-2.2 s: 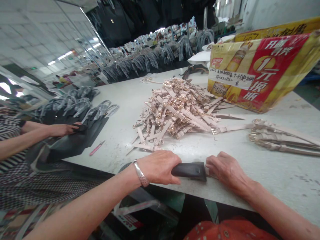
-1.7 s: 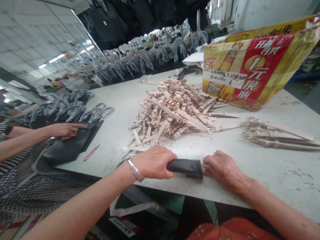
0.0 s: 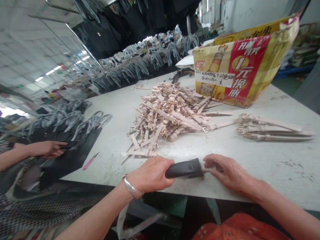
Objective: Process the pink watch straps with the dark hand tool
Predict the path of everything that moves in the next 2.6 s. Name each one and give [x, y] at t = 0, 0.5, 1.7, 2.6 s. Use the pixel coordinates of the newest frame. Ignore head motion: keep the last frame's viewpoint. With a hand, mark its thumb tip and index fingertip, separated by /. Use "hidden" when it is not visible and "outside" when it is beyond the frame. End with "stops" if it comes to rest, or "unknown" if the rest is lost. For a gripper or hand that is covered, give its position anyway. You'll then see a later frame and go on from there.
dark handheld electric trimmer: [184, 169] [197, 178] [189, 158] [183, 165]
pink buckled strap: [208, 168] [216, 168] [211, 165] [210, 169]
left hand: [172, 178]/[171, 176] [180, 192]/[181, 184] [182, 172]/[179, 171] [182, 180]/[173, 178]
right hand: [214, 171]/[206, 165] [215, 169]/[206, 161] [221, 167]/[209, 148] [218, 170]/[213, 164]

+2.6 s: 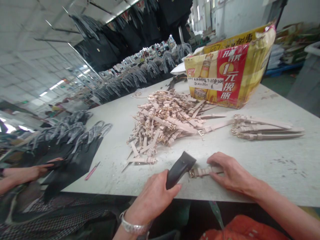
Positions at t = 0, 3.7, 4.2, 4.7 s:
dark handheld electric trimmer: [180, 169] hidden hidden [189, 186]
pink buckled strap: [215, 127] [215, 127] [206, 133] [216, 166]

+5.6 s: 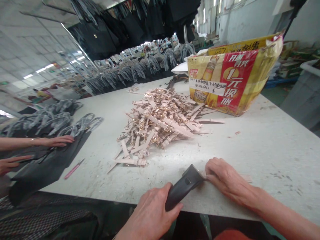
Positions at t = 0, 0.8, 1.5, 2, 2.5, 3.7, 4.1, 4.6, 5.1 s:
dark handheld electric trimmer: [183, 187] [182, 190] [187, 185] [186, 183] [193, 194] [192, 187] [198, 182] [179, 182] [184, 208]
pink buckled strap: [210, 178] [212, 177] [212, 179] [210, 179] [217, 179] [220, 183] [224, 182] [209, 185] [216, 200]
left hand: [179, 205]/[173, 198] [179, 207]/[173, 201] [181, 202]/[176, 200] [179, 199]/[175, 197] [185, 211]/[180, 203] [182, 203]/[176, 198] [190, 197]/[185, 193] [174, 198]/[169, 200] [176, 231]/[171, 224]
right hand: [208, 174]/[210, 179] [206, 173]/[208, 176] [208, 172]/[208, 176] [216, 177]/[213, 179] [220, 179]/[212, 173] [218, 183]/[217, 183] [217, 182]/[219, 180] [217, 187]/[217, 191] [220, 195]/[219, 202]

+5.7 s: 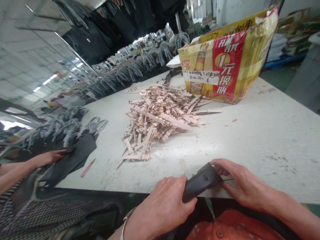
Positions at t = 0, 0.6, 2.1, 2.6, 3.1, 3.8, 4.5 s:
dark handheld electric trimmer: [201, 182] [200, 183] hidden hidden [178, 184] [192, 177] [195, 170]
pink buckled strap: [226, 178] [224, 178] [243, 120] [260, 122] stops
pink buckled strap: [206, 113] [206, 113] [206, 113] [211, 135] [217, 169] [216, 171] [220, 168]
right hand: [223, 183]/[211, 167] [222, 181]/[210, 165] [252, 118]/[249, 114] unknown

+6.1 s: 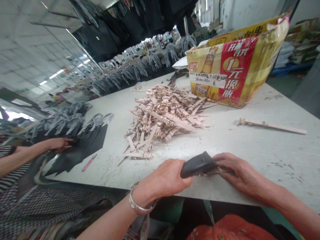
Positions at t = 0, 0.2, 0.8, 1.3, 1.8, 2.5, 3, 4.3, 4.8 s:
dark handheld electric trimmer: [198, 165] [183, 169] [187, 173] [189, 170] [181, 182] [185, 178] [187, 176] [186, 182] [185, 170]
pink buckled strap: [221, 170] [215, 171] [215, 172] [216, 170] [212, 172] [214, 170] [211, 168] [215, 171] [215, 171]
left hand: [190, 178]/[185, 178] [176, 184]/[172, 182] [180, 190]/[176, 189] [184, 185]/[179, 184] [174, 200]/[170, 200] [177, 194]/[174, 193] [178, 192]/[174, 187] [176, 197]/[172, 194] [180, 186]/[176, 186]
right hand: [221, 172]/[210, 169] [223, 173]/[212, 168] [217, 171]/[210, 168] [216, 170]/[210, 171] [218, 174]/[215, 180] [208, 167]/[208, 171] [204, 163]/[204, 166] [217, 171]/[211, 169] [219, 172]/[208, 163]

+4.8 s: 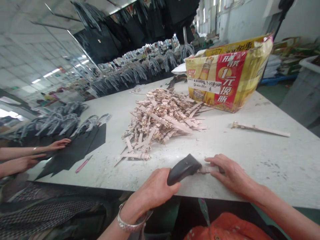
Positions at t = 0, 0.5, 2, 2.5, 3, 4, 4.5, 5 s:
dark handheld electric trimmer: [183, 169] [184, 165] [175, 182] [185, 172] [187, 169] [196, 170] [197, 167] [200, 161]
pink buckled strap: [211, 170] [208, 170] [261, 129] stops
pink buckled strap: hidden hidden [213, 164] [209, 166] [212, 165] [220, 168] [222, 166] [224, 166]
left hand: [178, 184]/[174, 185] [180, 177]/[176, 179] [170, 199]/[166, 200] [180, 189]/[174, 187] [180, 182]/[176, 181] [186, 182]/[183, 179] [187, 179]/[184, 177] [190, 172]/[186, 171]
right hand: [215, 171]/[205, 163] [215, 173]/[205, 165] [226, 162]/[221, 164] [205, 166]/[205, 167] [210, 166]/[207, 165] [218, 170]/[209, 152] [222, 168]/[215, 157] [222, 167]/[216, 157]

